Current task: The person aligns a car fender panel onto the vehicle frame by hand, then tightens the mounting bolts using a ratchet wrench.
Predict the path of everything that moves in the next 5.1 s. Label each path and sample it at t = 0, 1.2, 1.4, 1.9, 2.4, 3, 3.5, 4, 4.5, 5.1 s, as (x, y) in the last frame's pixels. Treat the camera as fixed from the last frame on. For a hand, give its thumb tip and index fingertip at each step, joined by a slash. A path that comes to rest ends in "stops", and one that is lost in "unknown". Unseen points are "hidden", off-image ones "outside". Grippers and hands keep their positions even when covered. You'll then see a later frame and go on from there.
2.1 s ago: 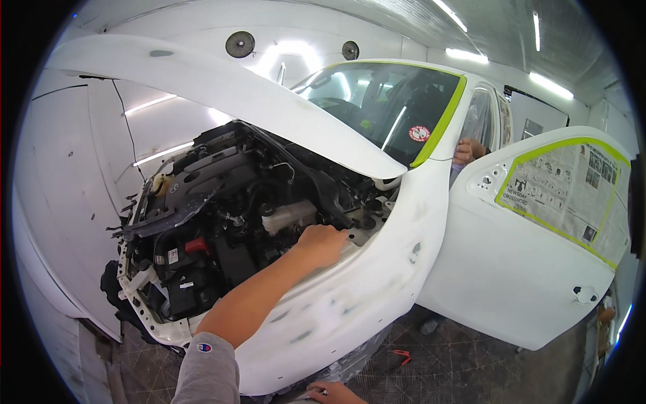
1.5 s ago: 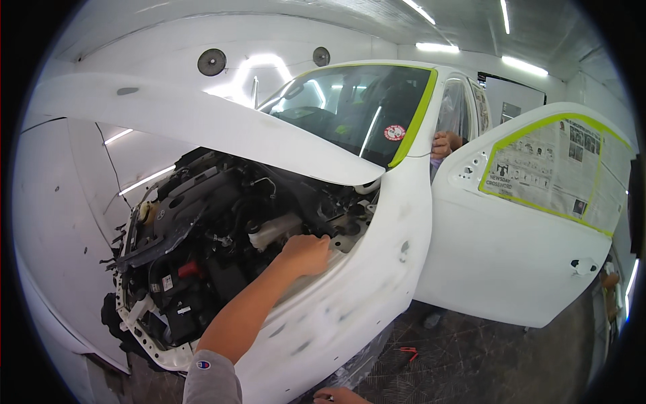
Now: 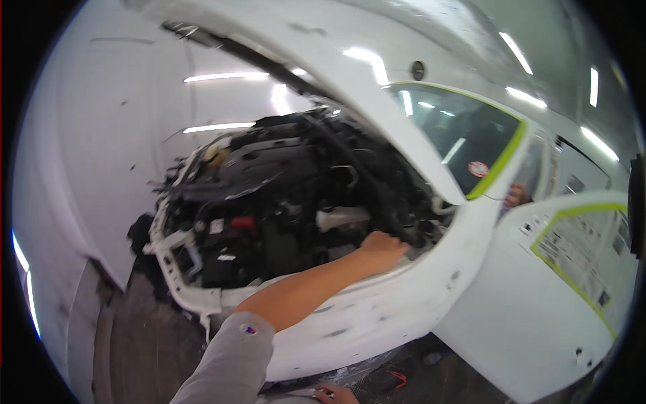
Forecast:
chrome ratchet wrench with black handle: (329, 394) (416, 250) (413, 243) (413, 243) (412, 242) (415, 242) (428, 250) (429, 253) (433, 249) (438, 237)
left hand: (391, 258)/(398, 249) (296, 317)/(276, 289) (296, 316)/(277, 289) (295, 319)/(280, 291) (295, 319)/(280, 291) (294, 318)/(279, 290) (304, 315)/(279, 280) stops
right hand: (317, 395)/(318, 390) (407, 254)/(406, 246) (409, 250)/(405, 242) (408, 252)/(404, 246) (409, 253)/(405, 247) (406, 252)/(408, 248) (401, 249)/(410, 248) (400, 247)/(409, 247) (407, 245)/(414, 243) (410, 232)/(415, 230)

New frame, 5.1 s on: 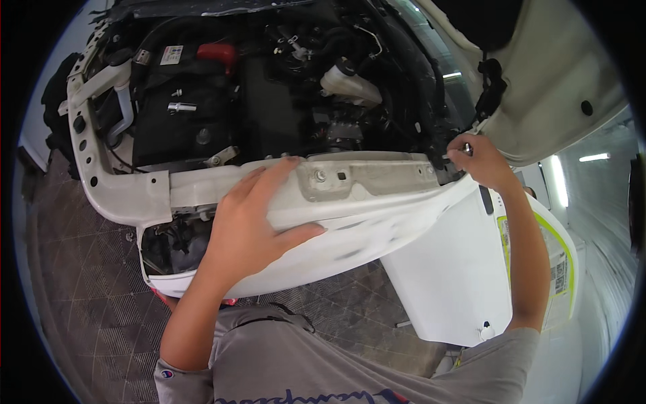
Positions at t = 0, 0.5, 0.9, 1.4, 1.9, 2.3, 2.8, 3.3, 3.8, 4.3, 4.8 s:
chrome ratchet wrench with black handle: (479, 181) (458, 166) (458, 165) (449, 164) (445, 168) (459, 191) (448, 162) (465, 185) (458, 188) (445, 170) (466, 176)
left hand: (312, 230)/(295, 161) (313, 229)/(296, 161) (308, 230)/(292, 161) (415, 206)/(410, 161) (412, 202)/(400, 161) (419, 198)/(403, 160) stops
right hand: (454, 157)/(455, 156) (445, 173)/(438, 164) (446, 174)/(437, 165) (439, 175)/(435, 164) (439, 179)/(435, 168) (432, 170)/(438, 175) (434, 171)/(438, 166) (434, 160)/(440, 163) (431, 167)/(436, 159) (434, 141)/(434, 153) (439, 168)/(437, 158)

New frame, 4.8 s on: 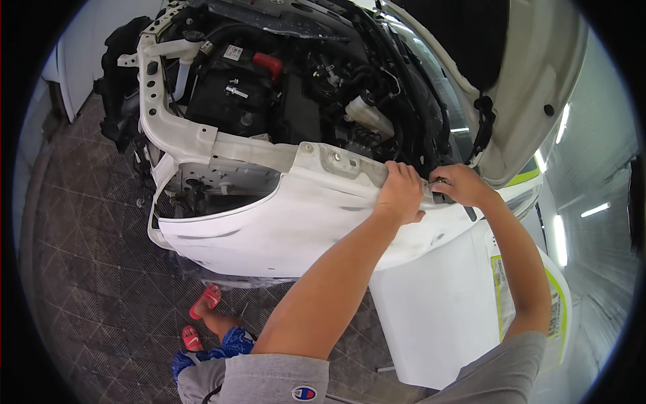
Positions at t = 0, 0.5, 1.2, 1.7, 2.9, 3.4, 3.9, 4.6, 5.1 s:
chrome ratchet wrench with black handle: (459, 198) (445, 184) (454, 201) (454, 202) (456, 202) (463, 197) (455, 194) (458, 200) (454, 208)
right hand: (435, 188)/(435, 181) (437, 191)/(433, 181) (433, 181)/(435, 184) (433, 180)/(440, 185) (433, 184)/(436, 186) (443, 183)/(444, 178) (436, 185)/(434, 180) (435, 184)/(442, 184) (470, 184)/(461, 172)

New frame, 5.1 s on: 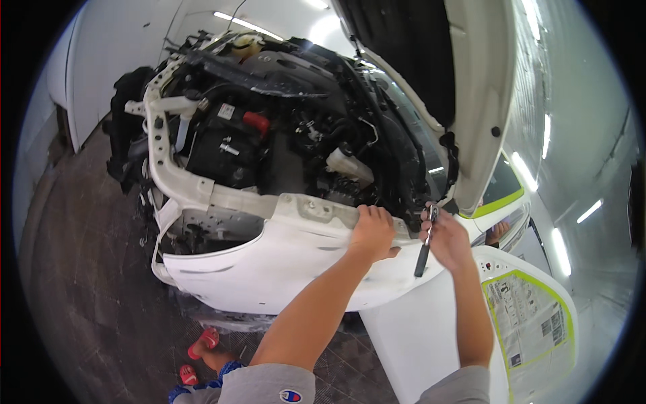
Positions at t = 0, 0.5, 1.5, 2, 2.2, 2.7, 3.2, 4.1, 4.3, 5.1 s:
chrome ratchet wrench with black handle: (427, 240) (403, 296) (411, 214) (403, 215) (413, 239) (411, 219) (412, 218) (433, 228) (417, 222) (440, 236)
right hand: (440, 216)/(431, 206) (413, 283)/(415, 259) (403, 223)/(402, 219) (402, 224)/(404, 224) (395, 212)/(400, 227) (406, 230)/(401, 224) (406, 231)/(402, 223) (409, 227)/(412, 225) (410, 231)/(410, 224) (409, 210)/(417, 221)

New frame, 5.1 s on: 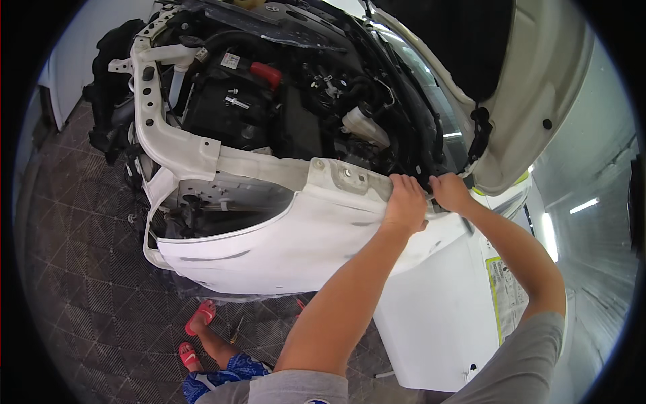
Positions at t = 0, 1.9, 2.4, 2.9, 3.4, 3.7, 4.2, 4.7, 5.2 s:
chrome ratchet wrench with black handle: (459, 212) (448, 215) (428, 204) (370, 175) (375, 181) (371, 168) (378, 160) (394, 162) (412, 187)
left hand: (421, 221)/(407, 191) (415, 217)/(400, 184) (363, 237)/(368, 209) (344, 214)/(328, 167) (358, 224)/(346, 174) (359, 214)/(344, 165) (359, 204)/(344, 159) stops
right hand: (429, 181)/(437, 194) (427, 180)/(428, 182) (415, 193)/(422, 197) (356, 186)/(362, 173) (367, 187)/(367, 173) (363, 183)/(359, 171) (364, 170)/(364, 160) (359, 163)/(370, 162) (361, 154)/(370, 163)

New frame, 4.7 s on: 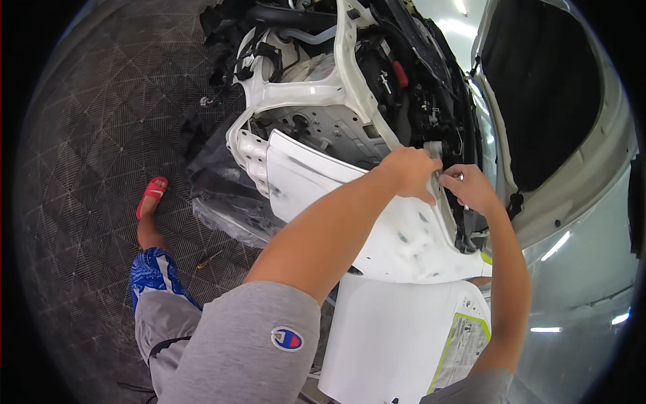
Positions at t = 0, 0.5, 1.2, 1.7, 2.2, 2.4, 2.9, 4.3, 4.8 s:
chrome ratchet wrench with black handle: (463, 192) (467, 213) (465, 207) (461, 187) (466, 183) (463, 186) (461, 186) (448, 185) (446, 184)
right hand: (444, 178)/(447, 182) (448, 174)/(450, 182) (453, 173)/(451, 179) (447, 188)/(447, 179) (452, 184)/(454, 181) (449, 186)/(451, 179) (452, 190)/(455, 177) (446, 174)/(448, 188) (449, 171)/(454, 181)

